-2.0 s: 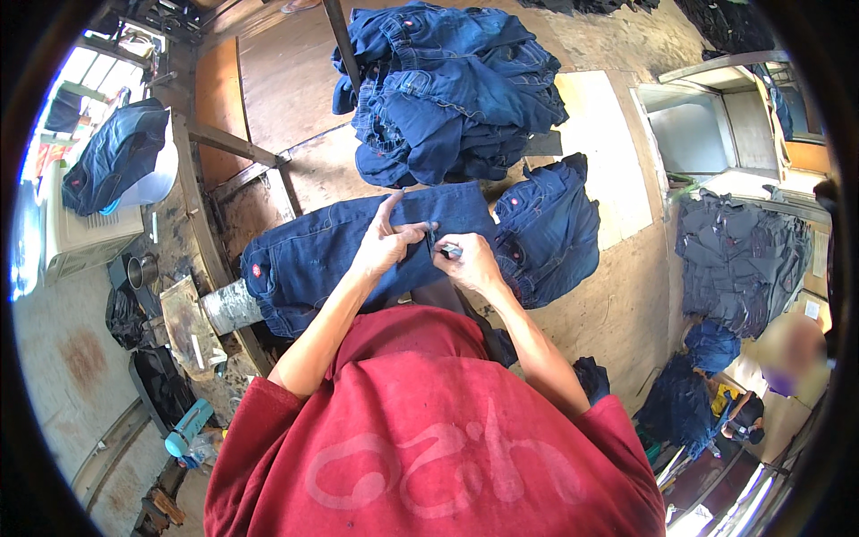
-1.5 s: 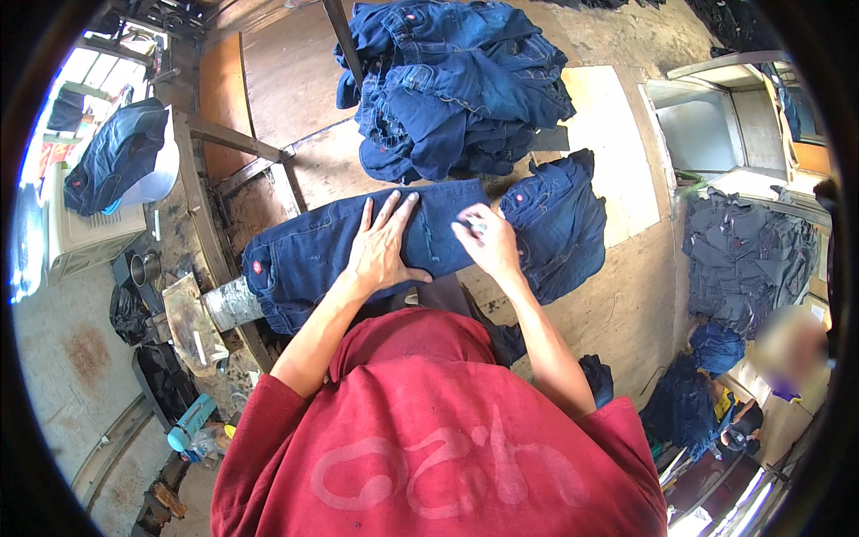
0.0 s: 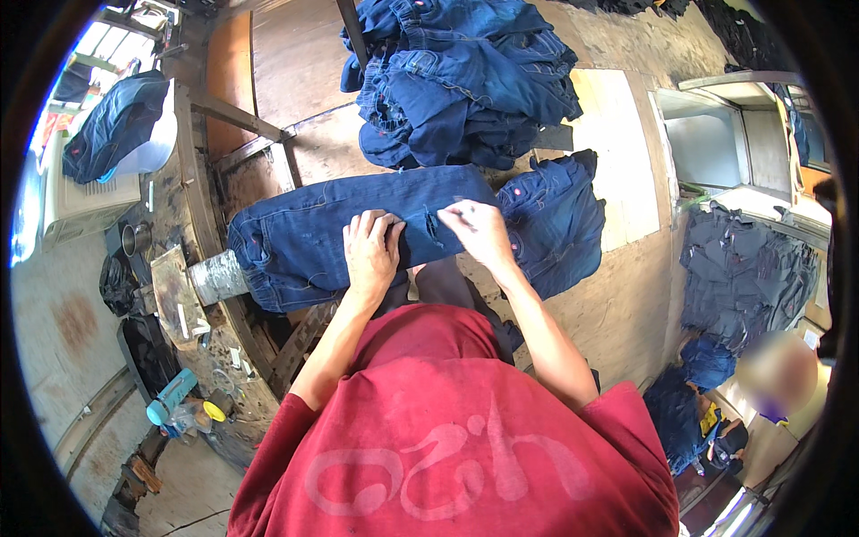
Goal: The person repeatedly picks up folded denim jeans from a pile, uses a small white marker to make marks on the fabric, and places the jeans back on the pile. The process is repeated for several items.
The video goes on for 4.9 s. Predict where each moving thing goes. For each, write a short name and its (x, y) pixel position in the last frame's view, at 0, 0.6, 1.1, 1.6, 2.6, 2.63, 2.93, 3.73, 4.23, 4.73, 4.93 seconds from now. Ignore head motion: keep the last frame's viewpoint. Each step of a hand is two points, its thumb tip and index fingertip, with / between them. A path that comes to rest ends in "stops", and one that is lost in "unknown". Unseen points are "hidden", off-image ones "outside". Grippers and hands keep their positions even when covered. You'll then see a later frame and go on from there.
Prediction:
blue denim jeans: (356, 234) (355, 233) (354, 232) (352, 231) (350, 232) (350, 232) (349, 232) (397, 224) (488, 178) (377, 223) (374, 234)
small white marker: (460, 219) (460, 203) (472, 209) (472, 191) (447, 201) (446, 201) (443, 228) (511, 250) (497, 256) (348, 291) (409, 293)
left hand: (400, 224)/(394, 220) (397, 224)/(392, 220) (434, 253)/(420, 197) (435, 237)/(420, 191) (424, 202)/(418, 198) (423, 202)/(417, 199) (412, 194)/(404, 191) (350, 285)/(309, 273) (480, 159)/(500, 166) (286, 237)/(315, 227) (329, 305)/(327, 287)
right hand: (442, 216)/(449, 215) (444, 198)/(451, 206) (449, 206)/(460, 205) (458, 189)/(473, 182) (437, 200)/(438, 196) (432, 203)/(433, 198) (440, 225)/(442, 226) (512, 215)/(509, 226) (459, 255)/(499, 243) (332, 320)/(344, 290) (393, 289)/(400, 284)

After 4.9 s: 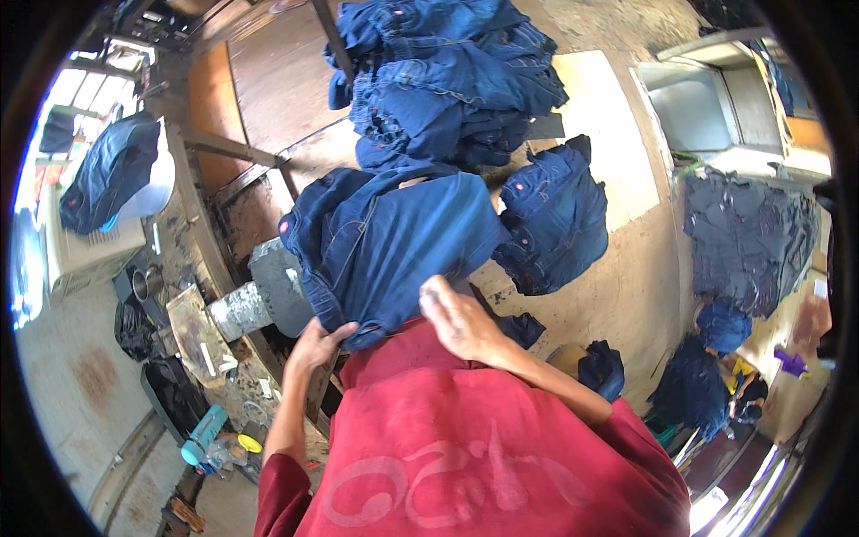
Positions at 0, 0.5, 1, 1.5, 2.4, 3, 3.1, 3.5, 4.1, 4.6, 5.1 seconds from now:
blue denim jeans: (389, 248) (369, 252) (373, 233) (375, 240) (376, 240) (377, 240) (378, 238) (377, 240) (368, 244) (367, 239) (369, 247)
small white marker: (436, 302) (428, 273) (375, 238) (389, 267) (388, 254) (391, 250) (390, 245) (399, 252) (410, 231) (415, 230) (423, 247)
left hand: (355, 324)/(349, 306) (393, 193)/(349, 156) (406, 175)/(378, 177) (399, 163)/(382, 174) (397, 163)/(377, 181) (398, 163)/(379, 182) (398, 162)/(378, 179) (400, 169)/(377, 179) (346, 251)/(339, 245) (388, 264)/(376, 244) (385, 267)/(389, 267)
right hand: (421, 301)/(426, 294) (424, 278)/(430, 258) (375, 240)/(372, 229) (389, 266)/(385, 254) (388, 252)/(386, 251) (389, 248)/(392, 254) (390, 246)/(392, 253) (400, 249)/(400, 246) (413, 231)/(417, 226) (400, 230)/(408, 229) (405, 247)/(412, 245)

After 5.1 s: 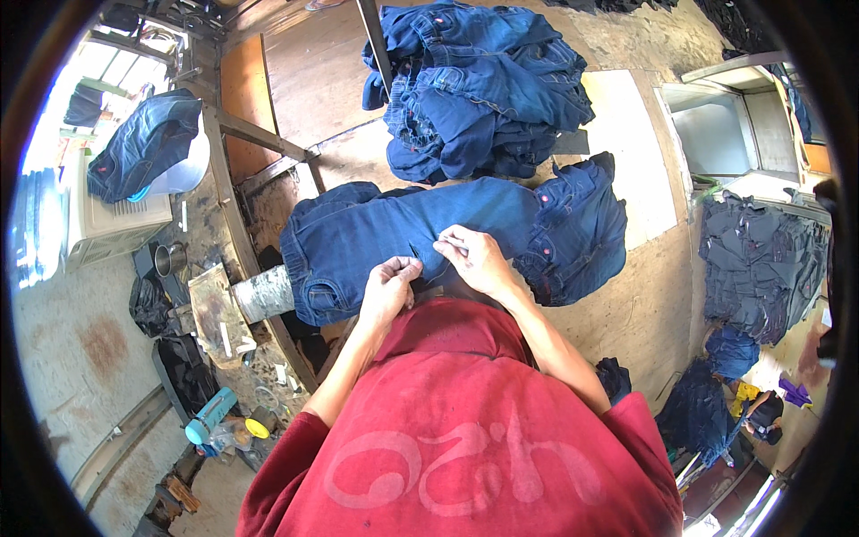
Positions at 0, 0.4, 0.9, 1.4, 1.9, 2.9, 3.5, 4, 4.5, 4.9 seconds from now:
blue denim jeans: (403, 242) (400, 239) (398, 236) (399, 238) (402, 233) (431, 230) (574, 35) (492, 83) stops
blue denim jeans: (577, 228) (577, 228) (577, 228) (577, 228) (577, 228) (577, 228) (577, 228) (574, 233) (599, 232) (577, 204)
small white marker: (455, 246) (454, 245) (453, 248) (452, 250) (443, 255) (627, 227) (578, 254) (545, 272) (609, 274) (549, 241)
left hand: (417, 262)/(419, 263) (404, 266)/(411, 268) (406, 264)/(411, 270) (399, 280)/(406, 274) (398, 299)/(402, 242) (348, 207)/(358, 204) outside (323, 182)/(316, 169) (587, 272)/(569, 290) (544, 173)/(539, 173)
right hand: (437, 244)/(444, 243) (434, 247)/(441, 244) (435, 252)/(440, 250) (435, 249)/(443, 246) (441, 253)/(456, 261) (612, 202)/(613, 218) (757, 166)/(751, 166) (536, 286)/(553, 273) (596, 271)/(612, 269) (523, 246)/(552, 236)

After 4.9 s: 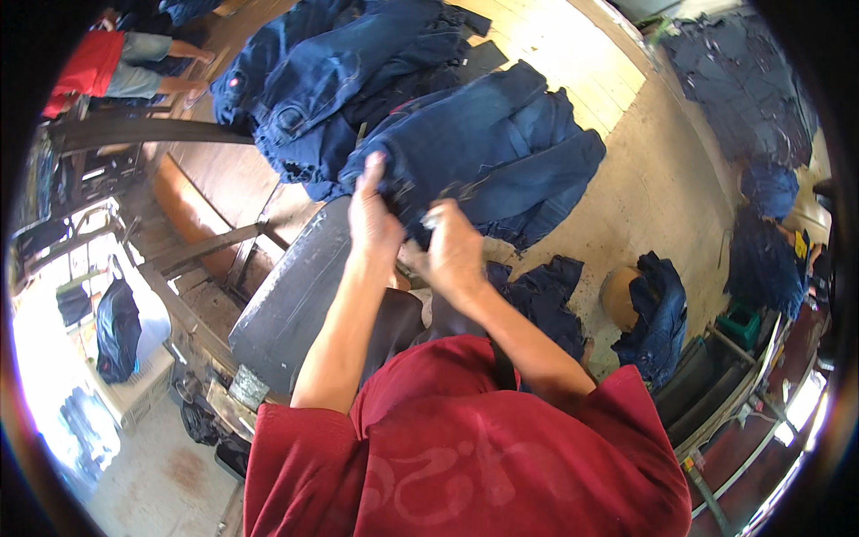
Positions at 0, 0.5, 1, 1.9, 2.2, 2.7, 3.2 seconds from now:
blue denim jeans: (463, 145) (339, 284) (354, 261) (358, 261) (353, 247) (321, 299) (336, 293)
small white marker: (432, 219) (461, 230) (505, 171) (286, 344) (356, 162) (418, 238) (312, 282)
left hand: (377, 154)/(385, 151) (239, 332)/(243, 328) (225, 332)/(197, 361) (466, 262)/(445, 231) (417, 268)/(386, 236) (298, 313)/(246, 270) (311, 245)/(295, 252)
right hand: (408, 240)/(428, 213) (430, 216)/(444, 223) (479, 134)/(472, 139) (284, 335)/(278, 335) (301, 171)/(360, 187) (403, 238)/(408, 230) (318, 287)/(311, 283)

